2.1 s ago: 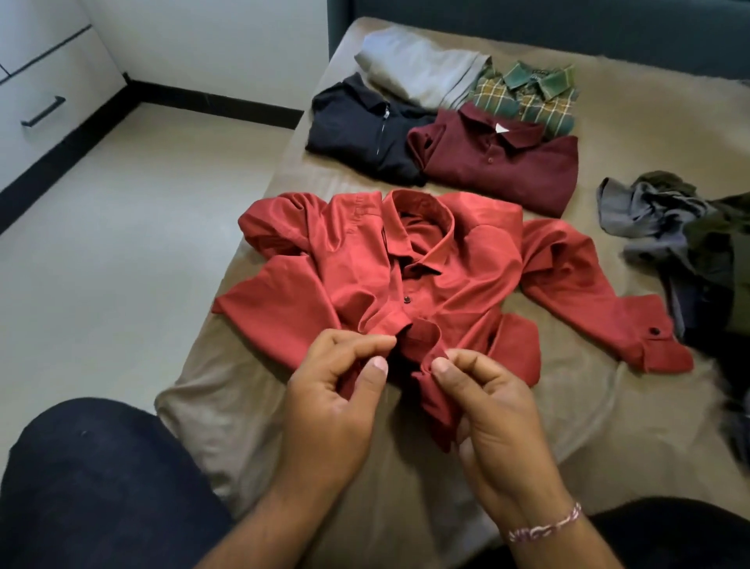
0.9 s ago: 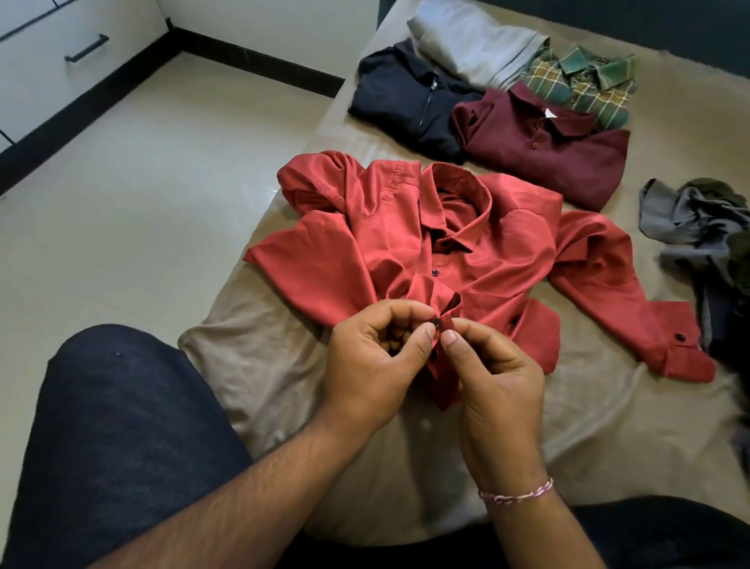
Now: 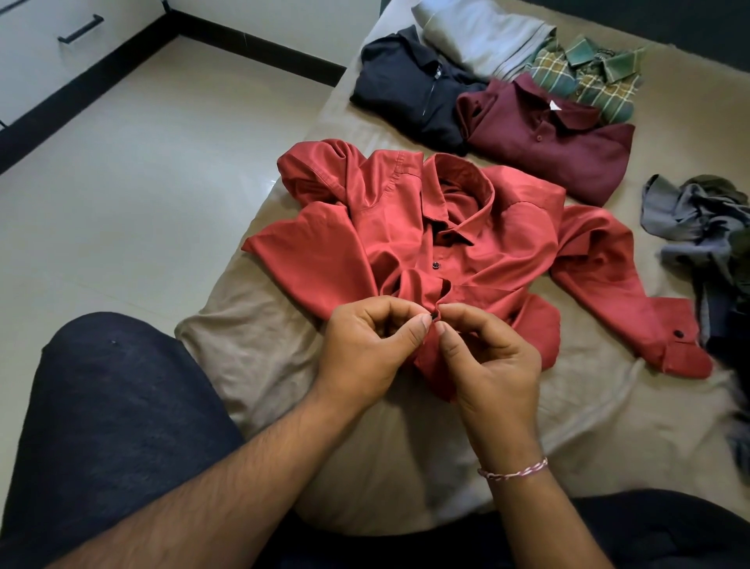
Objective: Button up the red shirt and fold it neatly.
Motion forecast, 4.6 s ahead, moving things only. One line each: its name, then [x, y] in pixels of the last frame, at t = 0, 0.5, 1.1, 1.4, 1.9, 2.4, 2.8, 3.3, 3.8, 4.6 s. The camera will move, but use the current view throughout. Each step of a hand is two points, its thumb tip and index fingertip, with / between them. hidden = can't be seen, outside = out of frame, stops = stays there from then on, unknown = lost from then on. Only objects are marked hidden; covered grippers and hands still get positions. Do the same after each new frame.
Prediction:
red button-up shirt: [439, 265] [438, 266] [435, 266] [436, 267] [437, 268] [438, 266] [437, 262] [452, 247] [453, 258] [448, 260]
left hand: [423, 318]/[425, 321] [422, 318]/[425, 322] [418, 317]/[421, 323] [416, 313]/[421, 325] [402, 284]/[405, 295] [415, 303]/[412, 310] [358, 254]/[375, 260] [403, 266]/[409, 249] [442, 299]/[448, 278] [442, 307]/[442, 292]
right hand: [438, 328]/[443, 312] [428, 331]/[430, 318] [425, 332]/[427, 318] [426, 325]/[426, 314] [405, 344]/[414, 330] [464, 310]/[459, 304] [452, 339]/[459, 348] [560, 286]/[538, 284] [461, 323]/[466, 314] [451, 325]/[458, 318]

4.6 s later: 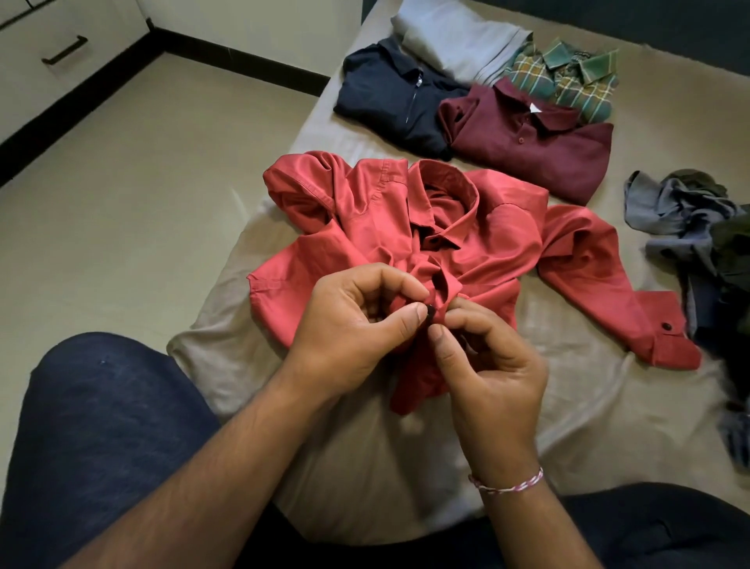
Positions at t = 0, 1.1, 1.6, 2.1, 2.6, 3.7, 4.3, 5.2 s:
red button-up shirt: [431, 265] [427, 267] [425, 265] [421, 267] [421, 273] [420, 273] [421, 277] [417, 290]
left hand: [427, 311]/[426, 297] [412, 314]/[413, 295] [402, 317]/[420, 298] [400, 309]/[397, 290] [354, 271]/[374, 274] [379, 342]/[373, 331] [384, 346]/[379, 335] [384, 334]/[397, 301]
right hand: [437, 329]/[443, 322] [421, 330]/[423, 314] [415, 328]/[422, 313] [416, 323]/[410, 317] [421, 321]/[419, 317] [450, 313]/[452, 312] [456, 324]/[446, 328] [457, 363]/[470, 316]

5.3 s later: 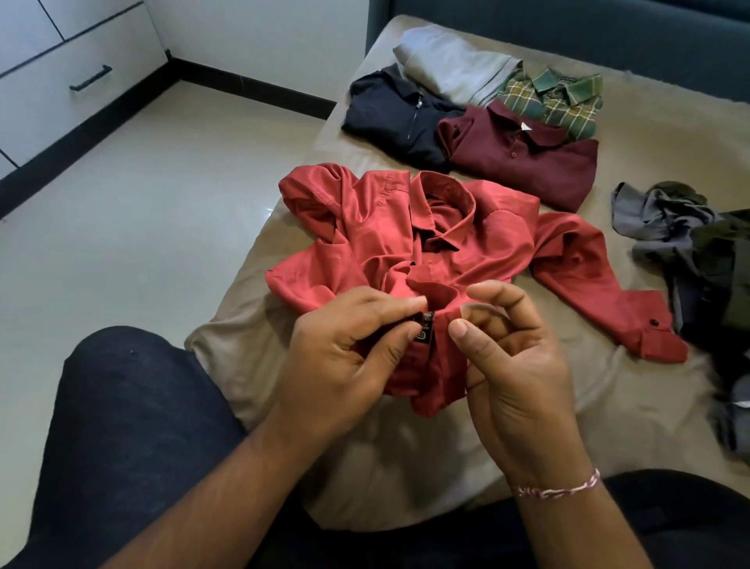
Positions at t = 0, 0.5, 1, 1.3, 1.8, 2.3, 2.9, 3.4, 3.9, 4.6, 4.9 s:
left hand: [409, 321]/[416, 295] [419, 330]/[414, 313] [416, 330]/[415, 310] [415, 327]/[421, 312] [414, 329]/[418, 317] [407, 327]/[410, 322] [398, 323]/[398, 308] [399, 324]/[402, 309] [397, 324]/[410, 311] [396, 324]/[393, 309] [402, 327]/[402, 334]
right hand: [458, 330]/[471, 292] [446, 327]/[477, 300] [433, 329]/[464, 301] [429, 332]/[459, 302] [422, 334]/[451, 305] [418, 334]/[445, 304] [423, 336]/[432, 302] [409, 335]/[421, 286] [402, 335]/[425, 292] [404, 335]/[406, 323] [407, 331]/[413, 333]

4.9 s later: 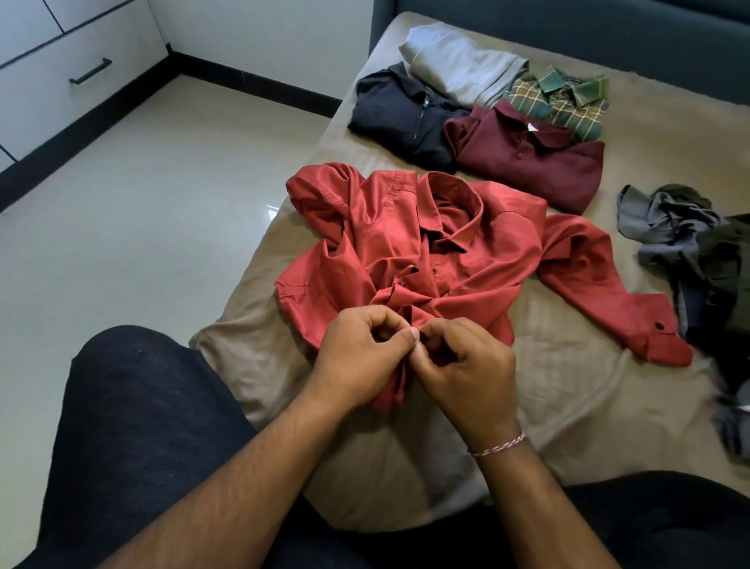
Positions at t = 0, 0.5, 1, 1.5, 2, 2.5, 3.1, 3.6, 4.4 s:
red button-up shirt: [427, 275] [423, 278] [418, 297] [403, 305] [392, 314] [362, 330] [391, 325] [399, 320] [384, 318]
left hand: [412, 330]/[413, 337] [407, 334]/[407, 340] [411, 450]/[399, 455] [416, 269]/[394, 239] [309, 225]/[299, 201] [264, 210]/[287, 203] [319, 224]/[326, 185] [362, 266]/[366, 225] [331, 291]/[334, 292]
right hand: [417, 334]/[423, 336] [413, 345]/[409, 332] [474, 279]/[469, 281] [395, 339]/[375, 329] [522, 277]/[519, 274] [388, 332]/[405, 298] [513, 303]/[498, 276] [543, 287]/[537, 271] [437, 313]/[429, 293]

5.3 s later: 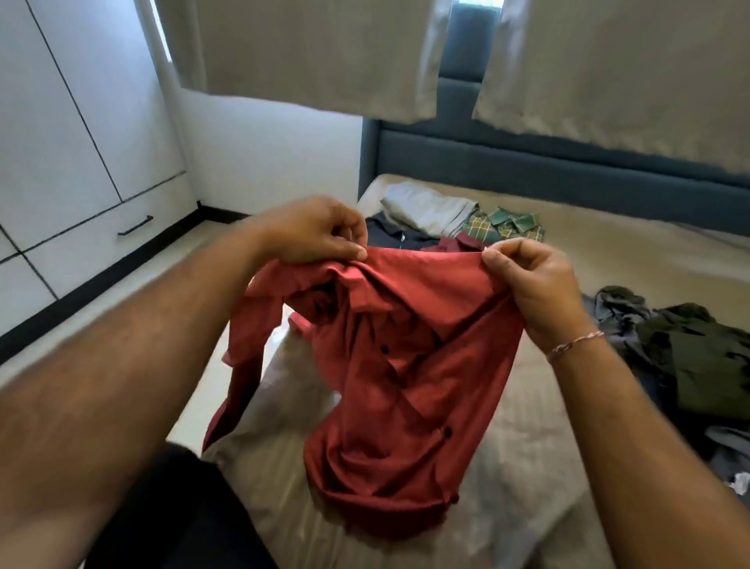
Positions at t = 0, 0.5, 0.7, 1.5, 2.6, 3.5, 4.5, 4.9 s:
red button-up shirt: [398, 358] [438, 268] [436, 272] [410, 234] [450, 282] [446, 378] [448, 363] [447, 357]
left hand: [362, 257]/[357, 254] [399, 193]/[383, 208] [404, 148]/[388, 165] [280, 115]/[277, 115] [314, 302]/[321, 274] [397, 358]/[395, 350] [386, 275]/[379, 276] [389, 270]/[385, 270]
right hand: [483, 258]/[485, 259] [517, 148]/[522, 147] [510, 170]/[531, 173] [591, 196]/[571, 205] [587, 370]/[582, 334] [543, 367]/[544, 364] [601, 323]/[597, 343] [556, 308]/[570, 316]

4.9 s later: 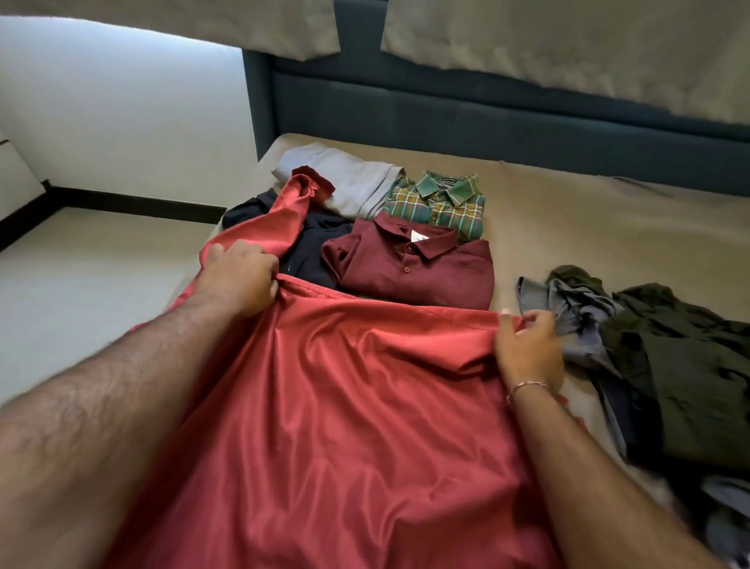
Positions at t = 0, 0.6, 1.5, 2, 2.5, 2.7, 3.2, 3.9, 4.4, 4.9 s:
red button-up shirt: [363, 405] [373, 370] [340, 428] [326, 452] [331, 431] [325, 453] [315, 446] [337, 413] [271, 489] [327, 429]
left hand: [273, 280]/[269, 279] [282, 247]/[277, 249] [231, 501]/[243, 458] outside/[146, 546] outside/[57, 534] outside [54, 372]/[78, 376] [43, 423]/[41, 406] [153, 378]/[181, 397] [184, 447]/[186, 388]
right hand: [505, 314]/[523, 322] [537, 274]/[541, 258] [482, 466]/[495, 427] outside [544, 567]/[514, 553] [567, 566]/[530, 562] [592, 429]/[569, 417] [245, 487]/[247, 420] [89, 514]/[94, 463] [327, 506]/[377, 450]

